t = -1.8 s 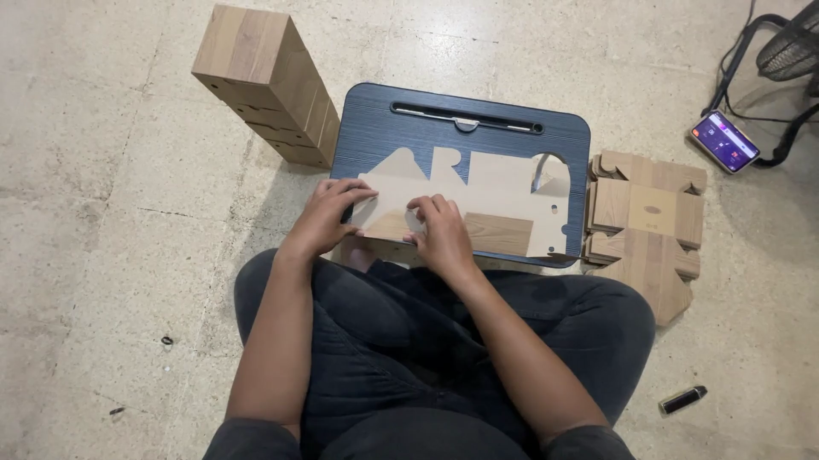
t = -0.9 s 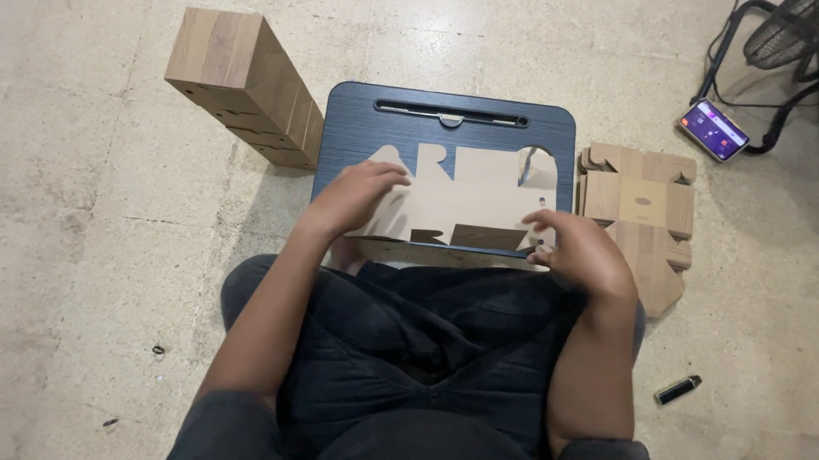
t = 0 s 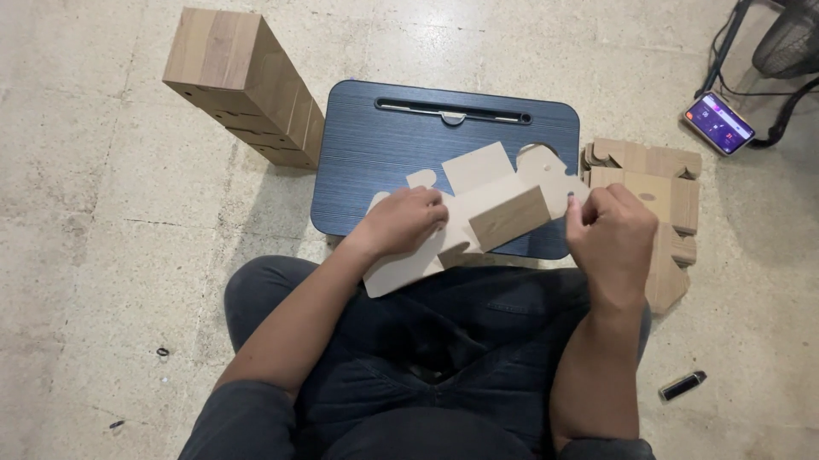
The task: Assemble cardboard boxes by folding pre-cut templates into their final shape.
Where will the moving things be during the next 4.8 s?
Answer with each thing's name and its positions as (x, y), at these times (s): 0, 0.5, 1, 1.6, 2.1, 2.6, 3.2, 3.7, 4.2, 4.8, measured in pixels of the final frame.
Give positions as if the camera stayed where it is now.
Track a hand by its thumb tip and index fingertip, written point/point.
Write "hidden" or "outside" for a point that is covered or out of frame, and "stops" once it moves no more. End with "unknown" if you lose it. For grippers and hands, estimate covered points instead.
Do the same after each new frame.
wood-patterned cardboard box template: (476, 215) (479, 187) (433, 176) (424, 184) (398, 179) (396, 179) (396, 179) (415, 196) (435, 194) (441, 196)
left hand: (440, 222)/(445, 219) (449, 234)/(450, 216) (448, 236)/(459, 213) (443, 209)/(428, 174) (460, 221)/(455, 190) (449, 218)/(451, 194) (450, 219)/(451, 191) (399, 212)/(408, 189) (430, 214)/(434, 193) (431, 217)/(432, 190)
right hand: (573, 201)/(588, 223) (561, 187)/(566, 214) (541, 188)/(530, 168) (483, 269)/(468, 201) (476, 221)/(477, 209) (491, 221)/(507, 189) (504, 223)/(532, 194) (458, 280)/(431, 229) (455, 236)/(456, 221) (456, 227)/(476, 179)

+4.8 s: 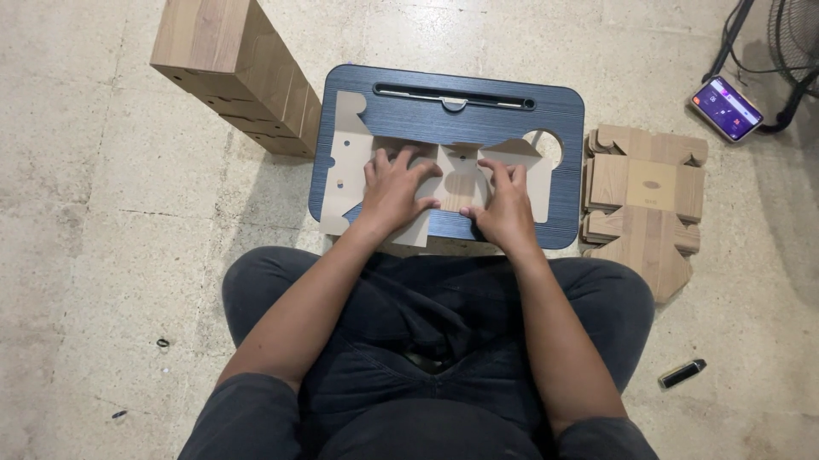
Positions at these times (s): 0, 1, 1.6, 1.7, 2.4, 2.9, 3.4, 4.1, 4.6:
wood-patterned cardboard box template: (445, 181) (451, 182) (470, 176) stops
left hand: (435, 204)/(436, 175) (407, 208)/(421, 184) (433, 165)/(429, 157) (438, 191)/(428, 152) (424, 202)/(420, 154) (414, 198)/(418, 149) (430, 203)/(424, 152) (373, 183)/(384, 170) (362, 191)/(381, 153)
right hand: (461, 214)/(481, 164) (453, 262)/(427, 210) (453, 205)/(481, 168) (450, 209)/(481, 164) (456, 209)/(485, 160) (467, 210)/(487, 163) (453, 207)/(481, 162) (405, 251)/(390, 208) (386, 196)/(405, 174)

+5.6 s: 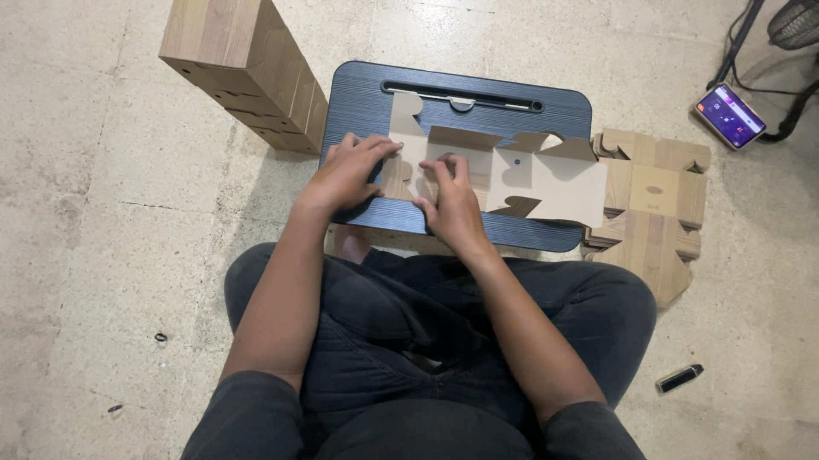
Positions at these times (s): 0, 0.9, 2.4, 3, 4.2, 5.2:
wood-patterned cardboard box template: (484, 172) (481, 162) (456, 163) (422, 144) (430, 140) (431, 140)
left hand: (379, 195)/(397, 153) (424, 177)/(412, 183) (465, 221)/(458, 202) (473, 202)/(449, 171) (453, 178)/(464, 176) (453, 179)/(458, 175)
right hand: (416, 203)/(422, 166) (484, 228)/(475, 227) (544, 177)/(526, 162) (499, 238)/(487, 203) (483, 184)/(485, 184) (484, 189)/(473, 190)

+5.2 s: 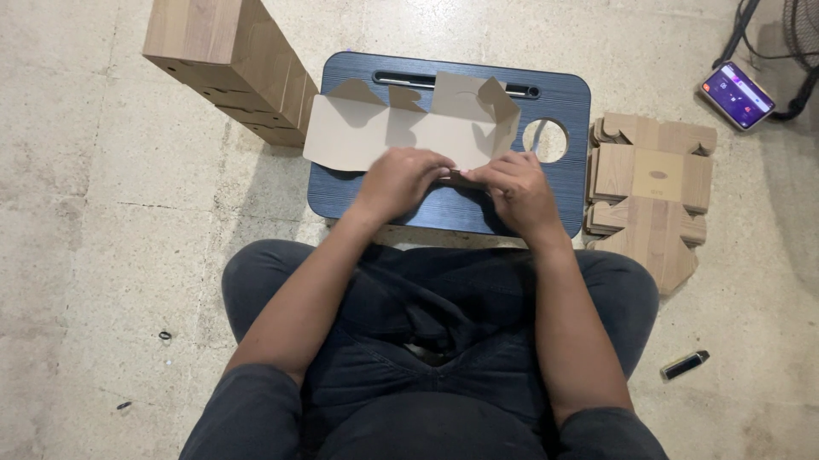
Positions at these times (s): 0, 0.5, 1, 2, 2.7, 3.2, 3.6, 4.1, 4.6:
wood-patterned cardboard box template: (422, 130) (422, 132) (432, 133) (441, 133) (458, 159) (457, 164) (463, 166) (488, 163) (488, 160)
left hand: (445, 170)/(452, 166) (372, 173)/(379, 170) (410, 173)/(407, 175) (438, 170)/(432, 172) (408, 137)/(416, 131) (400, 172)/(407, 151) (423, 115)/(426, 107) (437, 202)/(436, 189) (409, 172)/(409, 172)
right hand: (479, 180)/(467, 181) (481, 177)/(467, 177) (487, 177)/(475, 179) (478, 179)/(469, 178) (418, 251)/(389, 218) (480, 198)/(461, 192) (456, 253)/(444, 222) (478, 208)/(473, 205) (484, 194)/(470, 182)

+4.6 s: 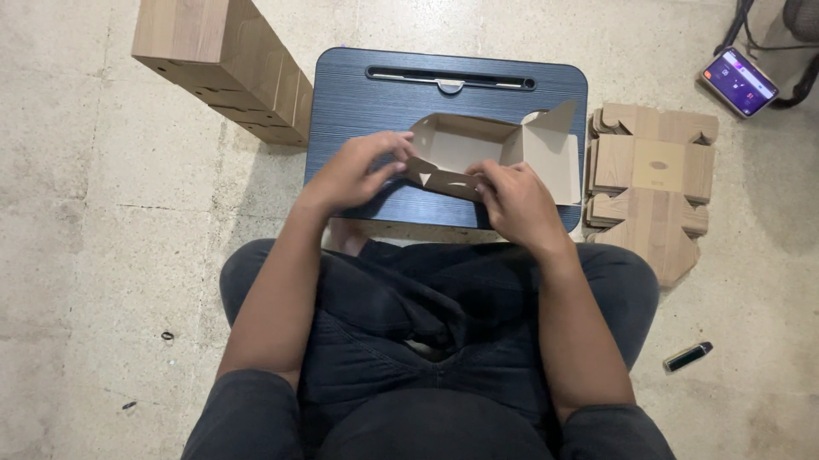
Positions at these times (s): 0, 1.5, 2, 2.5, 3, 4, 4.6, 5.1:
wood-patterned cardboard box template: (484, 153) (485, 152) (482, 149) (488, 147) (490, 147) (458, 156) (460, 158) (467, 217)
left hand: (404, 167)/(405, 167) (446, 180)/(443, 177) (436, 173)/(435, 174) (454, 183)/(452, 179) (452, 185)/(454, 181) (476, 196)/(425, 140) (451, 204)/(422, 110) (444, 256)/(467, 154)
right hand: (481, 188)/(467, 176) (496, 184)/(490, 176) (514, 171)/(513, 171) (491, 183)/(486, 183) (481, 185)/(487, 186) (485, 178)/(499, 163) (557, 148)/(575, 137) (492, 197)/(496, 207)

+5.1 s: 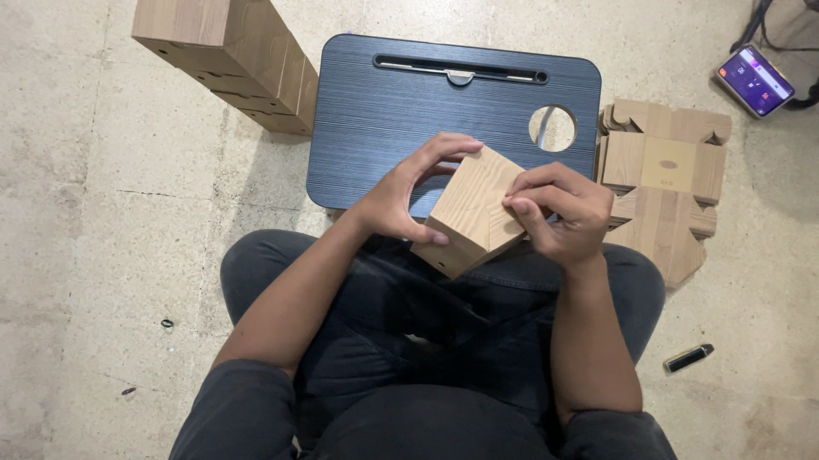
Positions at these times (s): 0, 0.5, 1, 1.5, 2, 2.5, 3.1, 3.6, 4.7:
wood-patterned cardboard box template: (476, 211) (471, 217) (452, 173) (468, 174) (467, 169) (463, 161) (460, 163) (449, 166) (471, 176)
left hand: (451, 251)/(477, 146) (452, 246)/(484, 153) (425, 117)/(453, 138) (454, 183)/(444, 100) (448, 164)/(437, 106) (440, 145)/(435, 120) (437, 140)/(444, 140) (415, 119)/(447, 143) (458, 188)/(456, 106)
right hand: (503, 191)/(506, 201) (517, 176)/(515, 167) (443, 248)/(473, 137) (484, 195)/(496, 123) (486, 176)/(508, 123) (486, 169)/(475, 166) (476, 184)/(471, 165) (456, 227)/(483, 124) (504, 183)/(504, 117)

